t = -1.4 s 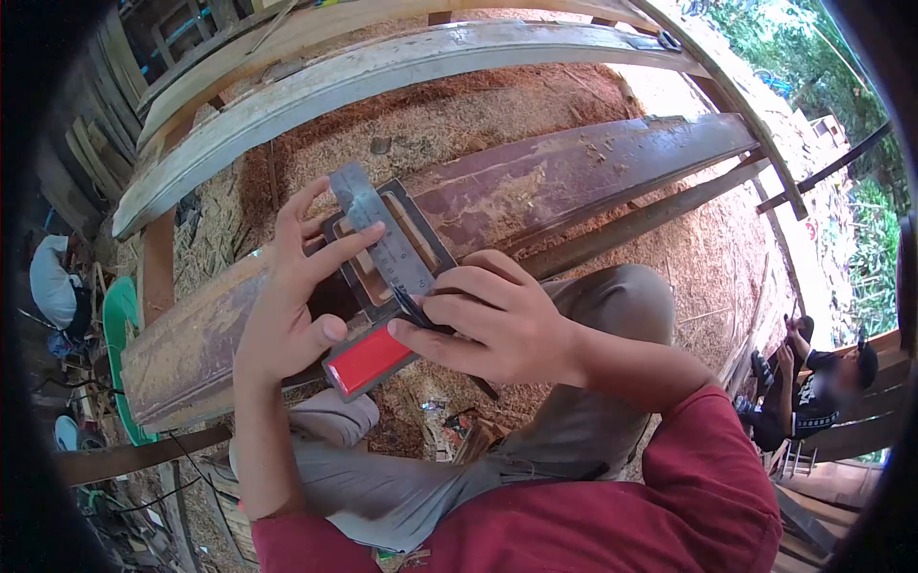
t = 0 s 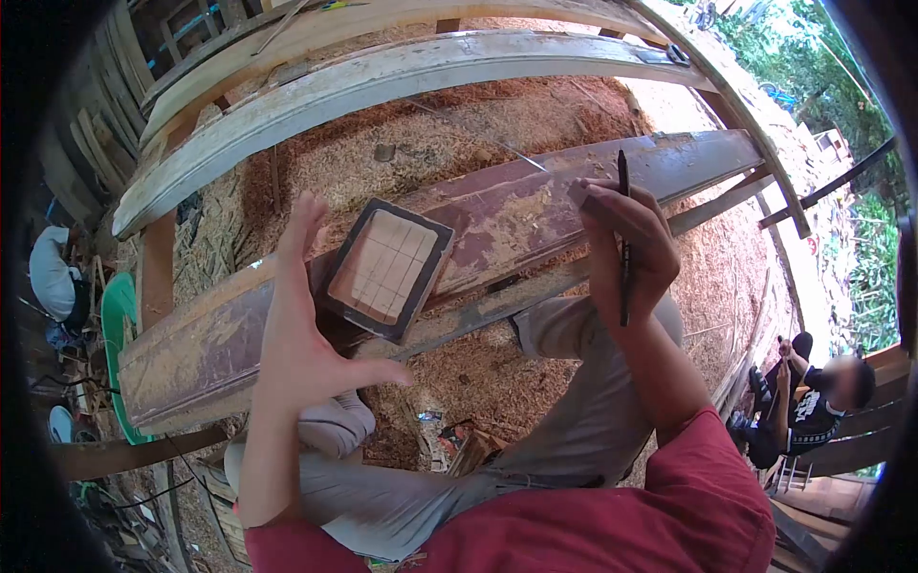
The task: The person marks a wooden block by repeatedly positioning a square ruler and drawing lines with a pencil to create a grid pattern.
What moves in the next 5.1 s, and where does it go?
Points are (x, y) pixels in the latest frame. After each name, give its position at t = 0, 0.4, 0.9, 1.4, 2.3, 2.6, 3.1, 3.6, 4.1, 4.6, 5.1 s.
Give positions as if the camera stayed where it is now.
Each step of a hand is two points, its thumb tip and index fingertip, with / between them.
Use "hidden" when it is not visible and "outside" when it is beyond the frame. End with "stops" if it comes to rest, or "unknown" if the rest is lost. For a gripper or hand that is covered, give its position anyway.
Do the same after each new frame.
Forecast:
dark-edged wooden block with grid: (384, 269) (379, 267) (378, 273) (378, 273) (378, 273) (378, 273) (379, 269) (368, 275) (364, 269) (289, 274) (402, 199)
steel square ruler with red handle: (552, 175) (516, 203) (488, 232) (464, 259) (447, 301) (483, 246) (520, 215) (526, 200) (477, 229) (476, 186) (612, 127)
black pencil: (624, 238) (589, 250) (569, 286) (539, 304) (521, 301) (580, 305) (597, 250) (600, 246) (557, 263) (547, 220) (647, 174)
left hand: (408, 364)/(305, 197) (378, 330)/(300, 203) (329, 283)/(287, 199) (338, 248)/(343, 185) (317, 259)/(294, 255) (348, 263)/(300, 195) (383, 320)/(328, 222) (381, 324)/(301, 269) (376, 320)/(300, 251) (338, 289)/(173, 234) (452, 222)/(371, 118)
right hand: (581, 210)/(586, 189) (543, 253)/(540, 224) (519, 294)/(510, 284) (488, 312)/(482, 329) (490, 341)/(476, 287) (511, 277)/(525, 247) (540, 239)/(562, 227) (538, 233)/(563, 225) (515, 279)/(505, 248) (511, 233)/(510, 202) (607, 147)/(622, 141)

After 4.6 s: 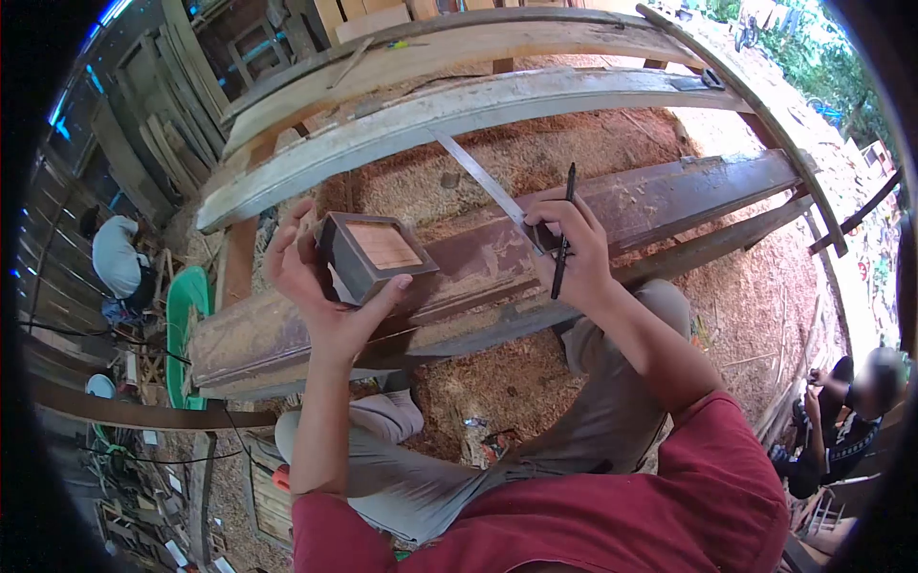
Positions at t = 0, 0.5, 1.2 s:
dark-edged wooden block with grid: (373, 255) (455, 213) (462, 255)
steel square ruler with red handle: (509, 205) (615, 155) (600, 215)
black pencil: (564, 231) (648, 193) (656, 242)
left hand: (405, 272)/(293, 219) (492, 232)/(433, 155) (466, 309)/(412, 217)
right hand: (537, 242)/(533, 216) (612, 172)/(625, 166) (617, 245)/(624, 228)

